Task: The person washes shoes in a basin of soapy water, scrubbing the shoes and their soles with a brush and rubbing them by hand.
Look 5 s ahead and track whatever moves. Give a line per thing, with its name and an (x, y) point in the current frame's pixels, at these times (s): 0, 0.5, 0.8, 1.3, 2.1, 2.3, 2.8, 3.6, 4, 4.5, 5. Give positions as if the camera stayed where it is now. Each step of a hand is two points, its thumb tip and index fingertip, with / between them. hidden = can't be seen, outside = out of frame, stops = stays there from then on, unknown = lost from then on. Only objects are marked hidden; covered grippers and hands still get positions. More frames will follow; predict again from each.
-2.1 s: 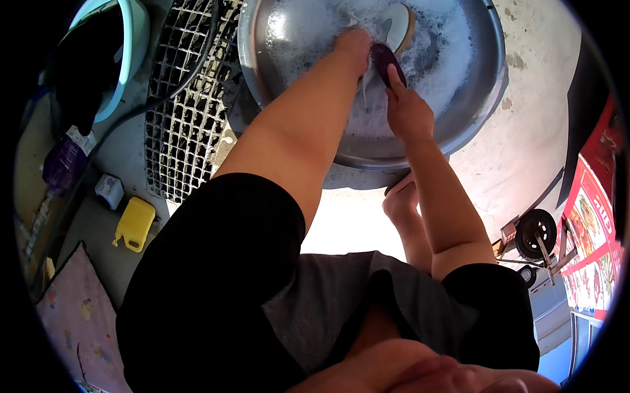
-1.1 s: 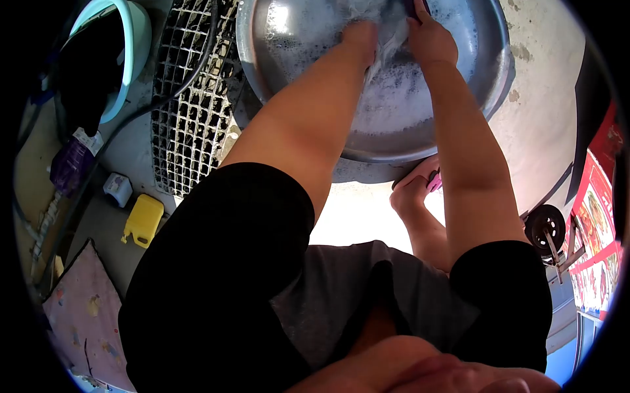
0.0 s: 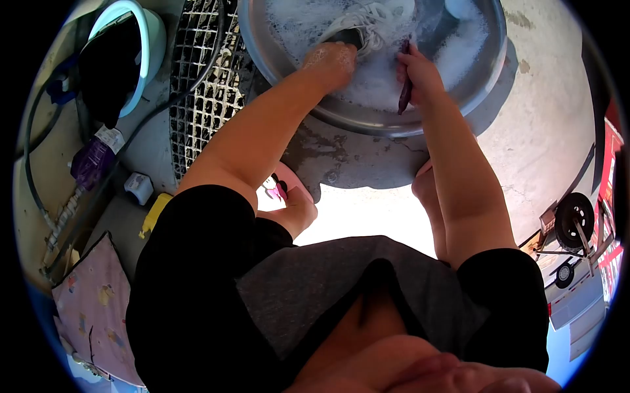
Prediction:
white sneaker with tan sole: (362, 29) (369, 56) (358, 59) (489, 156) (508, 97) (503, 69) (448, 102) (518, 131) (447, 208) (419, 202) (401, 208)
purple scrub brush: (407, 73) (400, 40) (418, 85) (548, 123) (567, 151) (562, 146) (524, 147) (424, 211) (397, 227) (387, 251) (395, 240)
left hand: (353, 63)/(343, 55) (361, 47)/(363, 47) (334, 42)/(348, 42) (467, 297)/(447, 228) (433, 136)/(440, 101) (422, 132)/(430, 92) (445, 158)/outside (385, 257)/(368, 278) (368, 306)/(348, 333) (339, 210)/(325, 189) (388, 242)/(426, 276)
right hand: (400, 56)/(402, 43) (388, 24)/(394, 8) (404, 67)/(402, 71) (511, 139)/(439, 86) (499, 151)/(531, 94) (483, 148)/(530, 88) (430, 174)/(457, 108) (564, 124)/(496, 64) (457, 127)/(408, 69) (481, 160)/(372, 87) (448, 131)/(368, 122)

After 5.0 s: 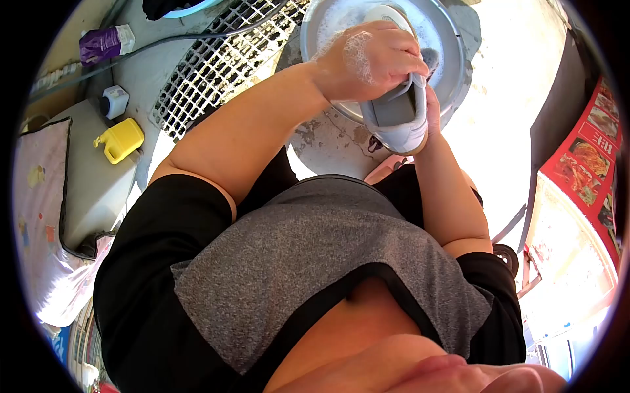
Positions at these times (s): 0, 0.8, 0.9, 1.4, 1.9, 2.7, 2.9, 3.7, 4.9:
white sneaker with tan sole: (398, 90) (419, 89) (414, 85) (405, 87) (408, 82) (427, 61) (388, 46) (389, 21) (354, 6)
purple scrub brush: (375, 142) (390, 138) (386, 137) (383, 141) (391, 130) (408, 128) (403, 129) (407, 105) hidden
left hand: (404, 73)/(421, 73) (409, 81)/(406, 66) (399, 66)/(394, 53) (406, 64)/(396, 63) (378, 49)/(362, 49) (367, 19)/(388, 39) (345, 9)/(397, 23) outside/(392, 9) outside
right hand: (418, 75)/(384, 67) (420, 76)/(400, 56) (424, 76)/(401, 57) (416, 78)/(387, 69) (399, 70)/(392, 49) (430, 63)/(414, 51) (405, 65)/(390, 61) (388, 35)/(383, 23) (388, 30)/(385, 17)

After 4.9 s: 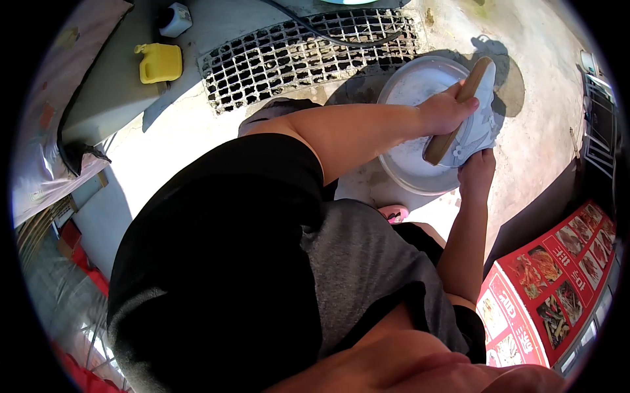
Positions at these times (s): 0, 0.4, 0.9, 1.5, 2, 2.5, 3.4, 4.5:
white sneaker with tan sole: (467, 114) (471, 112) (475, 124) (441, 84) (407, 94) (431, 104) (434, 112) (463, 123)
left hand: (475, 101)/(464, 83) (484, 110)/(470, 91) (482, 111)/(471, 114) (448, 108)/(421, 52) (430, 131)/(380, 69) (449, 139)/(399, 73) (441, 146)/(409, 87) (460, 131)/(460, 124)
right hand: (472, 140)/(473, 128) (483, 125)/(485, 114) (477, 134)/(478, 123) (439, 89)/(439, 80) (413, 88)/(410, 76) (408, 90)/(403, 76) (448, 144)/(438, 128) (477, 119)/(469, 109)

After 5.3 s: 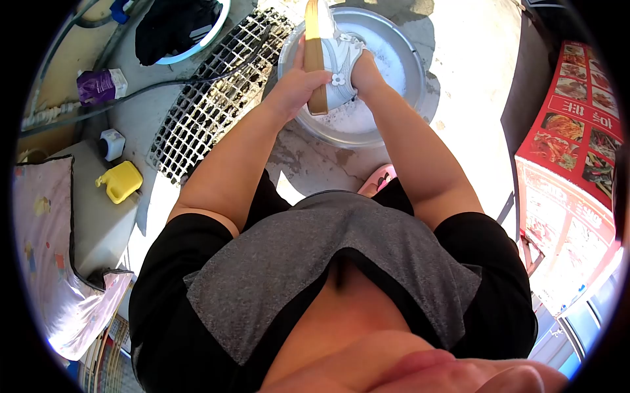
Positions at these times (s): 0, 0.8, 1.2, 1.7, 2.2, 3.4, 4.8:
white sneaker with tan sole: (330, 55) (333, 54) (321, 43) (312, 28) (350, 42) (365, 47) (369, 80)
purple scrub brush: hidden hidden (363, 102) (377, 87) (386, 54) (404, 58) (400, 81)
left hand: (332, 76)/(304, 42) (334, 74)/(315, 37) (325, 65)/(310, 29) (318, 55)/(286, 17) (355, 76)/(329, 48) (361, 84)/(346, 54) (368, 88)/(355, 58)
right hand: (322, 50)/(319, 34) (338, 56)/(335, 44) (353, 97)/(344, 76) (377, 104)/(375, 83) (361, 65)/(371, 62) (378, 68)/(385, 65) (384, 91)/(393, 83)

